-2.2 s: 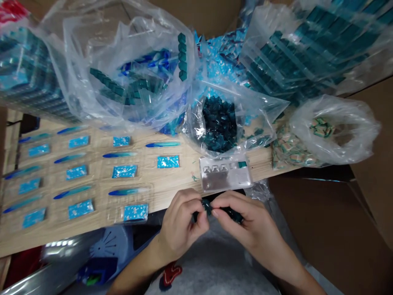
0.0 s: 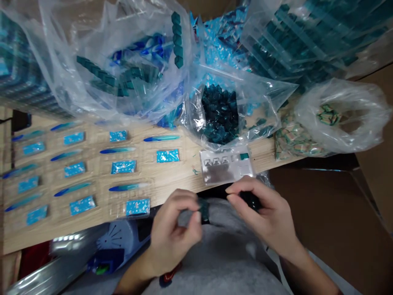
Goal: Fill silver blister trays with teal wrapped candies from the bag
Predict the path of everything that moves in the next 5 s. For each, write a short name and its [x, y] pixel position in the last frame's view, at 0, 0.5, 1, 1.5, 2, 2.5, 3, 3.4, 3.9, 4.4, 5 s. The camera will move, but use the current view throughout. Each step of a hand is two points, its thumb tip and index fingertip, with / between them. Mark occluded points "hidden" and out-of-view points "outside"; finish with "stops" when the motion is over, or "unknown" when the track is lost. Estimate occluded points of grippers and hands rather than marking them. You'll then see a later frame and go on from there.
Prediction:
teal candy: [203, 211] [210, 213] [212, 217] [212, 215] [225, 205] [222, 201] [242, 158] [232, 157] stops
teal candy: hidden hidden hidden hidden hidden hidden hidden hidden [224, 179] [223, 189] [259, 173]
teal candy: hidden hidden hidden hidden hidden hidden hidden hidden [242, 187] [246, 190] [278, 182]
left hand: [191, 205]/[194, 207] [204, 211]/[206, 216] [205, 205]/[203, 211] [214, 227]/[212, 221] [220, 199]/[222, 201] [215, 195]/[222, 205] [201, 185]/[205, 188] [208, 187]/[212, 189] [217, 188]/[222, 179] [216, 197]/[222, 198] [246, 185]/[249, 182]
right hand: [231, 195]/[225, 197] [219, 220]/[212, 221] [221, 218]/[225, 233] [215, 209]/[217, 214] [229, 214]/[218, 197] [229, 209]/[219, 195] [245, 160]/[239, 155] [236, 160]/[231, 157] [229, 189]/[221, 164] [227, 192]/[223, 183] [259, 178]/[265, 170]

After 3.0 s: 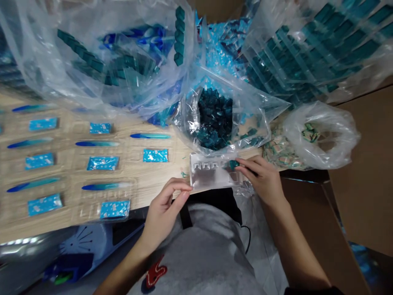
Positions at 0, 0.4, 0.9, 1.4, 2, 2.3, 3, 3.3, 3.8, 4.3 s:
teal candy: [232, 165] [222, 162] stops
teal candy: hidden hidden [214, 186] [212, 197] [249, 183] [274, 187] [312, 179] [306, 180] [297, 182] [245, 192]
teal candy: hidden hidden [231, 196] [235, 200] [265, 193] [289, 201] [298, 196] [302, 194] [308, 192] [261, 196]
left hand: [190, 190]/[194, 194] [195, 192]/[200, 193] [206, 195]/[212, 186] [204, 204]/[210, 206] [235, 194]/[238, 191] [259, 193]/[271, 190] [271, 180]/[284, 180] [257, 160]/[263, 160] [268, 174]/[284, 170] [240, 199]/[241, 201]
right hand: [235, 168]/[230, 162] [226, 166]/[221, 162] [217, 196]/[212, 171] [216, 200]/[213, 191] [247, 187]/[254, 181] [267, 192]/[280, 185] [307, 178]/[311, 177] [313, 184]/[303, 175] [300, 189]/[293, 175] [248, 192]/[245, 187]

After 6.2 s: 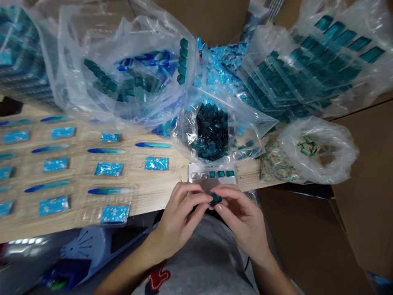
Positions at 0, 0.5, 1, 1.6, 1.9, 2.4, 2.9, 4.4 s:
teal candy: [215, 199] [206, 208] [207, 210] [202, 174] [200, 173] [201, 176] [201, 176] hidden
teal candy: hidden hidden hidden hidden hidden hidden [213, 190] [192, 174]
left hand: [204, 204]/[210, 201] [201, 210]/[202, 212] [201, 217]/[207, 213] [181, 201]/[182, 198] [187, 202]/[190, 199] [189, 208]/[192, 204] [195, 203]/[205, 197] [197, 196]/[199, 195]
right hand: [216, 205]/[215, 193] [210, 208]/[205, 198] [206, 215]/[201, 201] [204, 178]/[196, 172] [201, 180]/[194, 173] [220, 137]/[211, 145] [213, 195]/[209, 180] [193, 177]/[189, 171]

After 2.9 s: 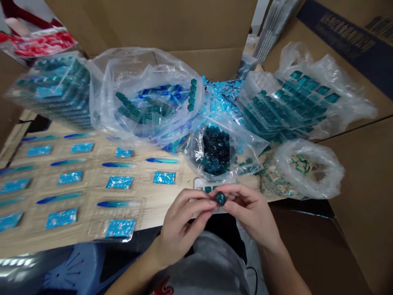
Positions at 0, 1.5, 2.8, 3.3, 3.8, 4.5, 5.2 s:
clear blister tray: [214, 192] [214, 192] [217, 196] [220, 205] [223, 236] [230, 218] [319, 94]
teal candy: [231, 187] [231, 187] [231, 185] [235, 190] [249, 218] [264, 207] [350, 93]
teal candy: hidden hidden [223, 186] [226, 193] [234, 219] [249, 210] [340, 86]
teal candy: hidden hidden [214, 187] [216, 195] [219, 220] [231, 210] [327, 81]
teal candy: [208, 189] hidden [206, 188] [207, 197] [204, 221] [213, 210] [316, 76]
teal candy: [220, 198] [197, 188] [197, 189] [196, 200] [188, 222] [198, 213] [308, 71]
left hand: [204, 211]/[213, 205] [201, 210]/[203, 210] [193, 204]/[195, 197] [186, 209]/[197, 190] [189, 221]/[197, 212] [179, 211]/[177, 181] unknown
right hand: [220, 202]/[217, 190] [197, 191]/[194, 186] [239, 208]/[235, 208] [252, 211]/[250, 214] unknown

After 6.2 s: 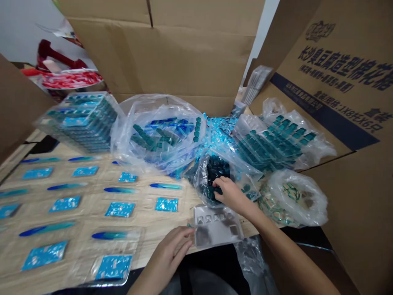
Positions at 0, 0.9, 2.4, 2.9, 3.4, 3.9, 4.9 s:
teal candy: hidden [223, 184] [260, 210] [267, 225] [244, 214] [215, 210] [226, 245]
left hand: [190, 241]/[197, 234] [217, 186]/[219, 179] unknown
right hand: [217, 193]/[212, 190] [233, 181]/[227, 176] [261, 220]/[259, 197] [255, 232]/[263, 215] [240, 224]/[246, 204] [217, 214]/[213, 201] [231, 235]/[225, 250]

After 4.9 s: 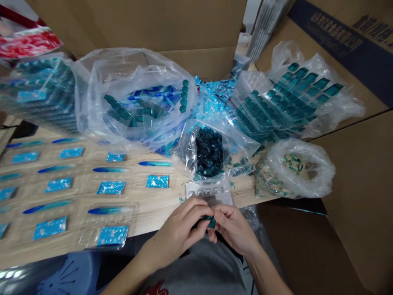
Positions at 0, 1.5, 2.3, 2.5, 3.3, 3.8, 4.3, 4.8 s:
teal candy: [211, 221] [228, 200] [224, 189] stops
teal candy: hidden hidden [207, 164] [210, 168] [212, 202] [219, 202] [228, 181] [243, 186]
left hand: [206, 219]/[215, 218] [201, 193]/[212, 189] [209, 167]/[211, 161] [207, 173]/[211, 162] [204, 197]/[214, 194] [207, 194]/[218, 198] [217, 195]/[223, 189] [195, 176]/[206, 171]
right hand: [216, 211]/[211, 224] [228, 204]/[226, 200] [229, 191]/[223, 185] [225, 190]/[221, 179] [213, 209]/[215, 188] [225, 195]/[216, 192] [235, 184]/[227, 178] [239, 189]/[240, 181]

